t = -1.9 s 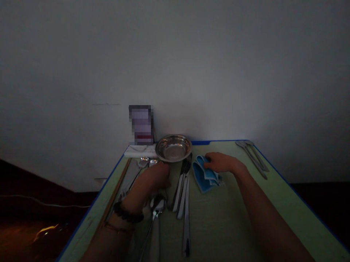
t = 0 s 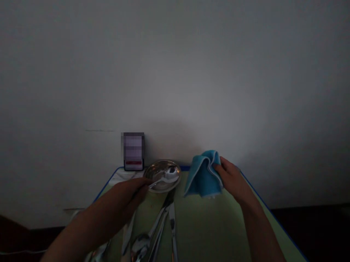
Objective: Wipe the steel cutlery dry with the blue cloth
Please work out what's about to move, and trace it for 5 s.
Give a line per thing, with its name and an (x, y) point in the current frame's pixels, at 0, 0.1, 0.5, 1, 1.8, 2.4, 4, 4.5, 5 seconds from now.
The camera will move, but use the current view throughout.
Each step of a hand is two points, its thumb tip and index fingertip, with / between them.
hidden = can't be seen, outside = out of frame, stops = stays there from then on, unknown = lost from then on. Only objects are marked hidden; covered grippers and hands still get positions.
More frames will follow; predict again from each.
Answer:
blue cloth: (204, 175) (207, 174) (200, 186) (204, 181) (192, 197) (194, 198) (220, 211) (202, 221) (207, 218)
steel spoon: (159, 180) (162, 181) (157, 181) (162, 187) (174, 196) (172, 192) (192, 195) (184, 199) (184, 201)
left hand: (152, 189)/(158, 187) (155, 189)/(160, 186) (150, 190)/(156, 185) (156, 192)/(159, 195) (170, 200)/(174, 199) (171, 199)/(165, 213) (174, 194)/(168, 206) (178, 200)/(174, 206) unknown
right hand: (213, 162)/(209, 164) (216, 159)/(209, 161) (202, 173)/(202, 173) (205, 162)/(207, 165) (184, 200)/(184, 174) (193, 183)/(192, 186) (209, 199)/(206, 198) (192, 211)/(192, 215) (194, 210)/(200, 214)

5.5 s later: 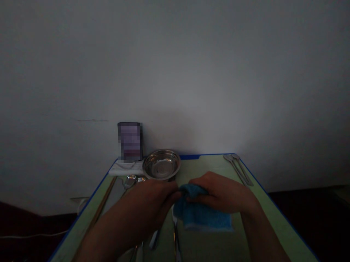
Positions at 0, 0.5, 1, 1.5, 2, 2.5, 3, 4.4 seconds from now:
blue cloth: (200, 210) (204, 205) (214, 196) (204, 169) (183, 169) (193, 162) (197, 186) (189, 168)
steel spoon: (181, 190) (181, 192) (182, 182) (184, 170) (170, 169) (177, 167) (171, 176) (170, 158)
left hand: (178, 194)/(177, 205) (154, 196)/(159, 190) unknown
right hand: (189, 202)/(194, 204) (194, 201)/(194, 198) (202, 188)/(203, 188) (201, 154)/(199, 156) (187, 155)/(186, 153) (202, 150)/(198, 161) (189, 179)/(187, 172) (191, 152)/(188, 153)

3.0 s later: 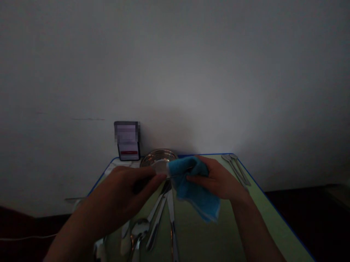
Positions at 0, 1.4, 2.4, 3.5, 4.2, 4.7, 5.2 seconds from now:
blue cloth: (195, 186) (187, 168) (184, 152) (196, 148) (195, 177) (194, 146) (187, 166)
steel spoon: (169, 175) (168, 158) (167, 150) (177, 173) (170, 173) (185, 165) (168, 161)
left hand: (165, 181)/(156, 193) (149, 160)/(149, 157) (153, 157)/(152, 150) (168, 192)/(171, 195) (155, 176)/(153, 185) (180, 170)/(176, 181) (156, 172)/(152, 184)
right hand: (187, 179)/(185, 172) (189, 152)/(186, 153) (187, 138)/(186, 140) (207, 133)/(199, 133) (189, 165)/(186, 168) (205, 139)/(196, 141) (187, 153)/(185, 147)

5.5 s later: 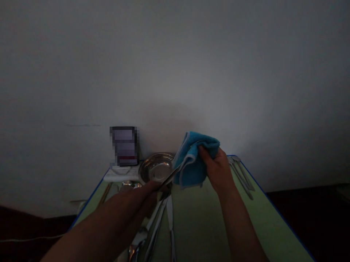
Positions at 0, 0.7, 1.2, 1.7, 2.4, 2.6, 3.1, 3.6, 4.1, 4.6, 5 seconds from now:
blue cloth: (194, 158) (197, 150) (198, 152) (196, 154) (197, 154) (197, 154) (196, 154) (196, 153) (197, 153) (194, 154) (178, 163)
left hand: (155, 202)/(165, 188) (156, 202)/(165, 200) (159, 195)/(159, 202) (158, 192)/(159, 199) (158, 194)/(160, 200) (159, 195)/(162, 200) (159, 199)/(162, 202) (157, 199)/(161, 203) (158, 198)/(162, 203) (159, 196)/(160, 201) (154, 192)/(152, 202)
right hand: (199, 147)/(196, 146) (206, 141)/(201, 142) (205, 142)/(203, 142) (203, 142)/(200, 142) (204, 143)/(202, 142) (203, 142)/(202, 142) (204, 142)/(201, 142) (203, 142)/(201, 142) (204, 142)/(202, 142) (203, 144)/(199, 144) (188, 149)/(185, 150)

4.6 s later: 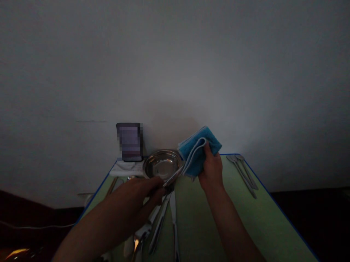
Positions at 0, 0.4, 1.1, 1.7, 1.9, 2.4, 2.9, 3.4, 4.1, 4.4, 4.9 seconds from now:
blue cloth: (197, 151) (181, 159) (200, 172) (191, 168) (195, 165) (192, 166) (196, 183) (196, 182) (184, 163) (193, 172) (183, 163)
steel spoon: (179, 171) (175, 164) (175, 167) (171, 165) (177, 165) (174, 166) (173, 174) (175, 176) (183, 164) (175, 170) (171, 170)
left hand: (163, 190)/(164, 195) (158, 186)/(156, 196) (152, 182)/(153, 187) (167, 173)/(163, 175) (174, 171)/(174, 168) (171, 172)/(171, 171) (165, 176)/(160, 186) (167, 176)/(158, 194) (171, 164)/(172, 175) (165, 171)/(161, 184) (168, 168)/(165, 181)
right hand: (206, 141)/(203, 141) (192, 146)/(189, 147) (198, 160)/(197, 160) (192, 149)/(190, 154) (195, 147)/(193, 152) (192, 149)/(191, 153) (191, 170)/(184, 166) (190, 163)/(190, 164) (191, 147)/(184, 152) (191, 153)/(190, 157) (195, 149)/(186, 157)

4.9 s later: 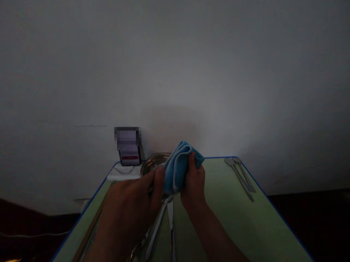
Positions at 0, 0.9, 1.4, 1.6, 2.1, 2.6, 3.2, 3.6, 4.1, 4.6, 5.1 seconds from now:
blue cloth: (180, 167) (202, 198) (203, 200) (202, 201) (182, 222) (188, 210) (197, 190) (185, 161) (190, 163) (173, 170) (177, 169)
steel spoon: (168, 173) (168, 188) (171, 192) (172, 193) (157, 201) (162, 189) (168, 177) (183, 161) (171, 170) (170, 173) (166, 176)
left hand: (165, 171)/(162, 184) (145, 164)/(155, 177) (117, 159)/(150, 174) (122, 160)/(152, 177) (147, 164)/(170, 178) (174, 183)/(164, 195) (136, 173)/(125, 193) (163, 179)/(160, 192) (149, 189)/(148, 202) (153, 200)/(157, 201) (144, 201)/(149, 198)
right hand: (192, 152)/(183, 161) (190, 185)/(183, 182) (192, 189)/(189, 189) (191, 193)/(188, 193) (163, 215)/(158, 208) (171, 196)/(173, 198) (187, 176)/(187, 177) (198, 147)/(190, 151) (195, 147)/(193, 146) (186, 151)/(181, 153) (189, 150)/(184, 158)

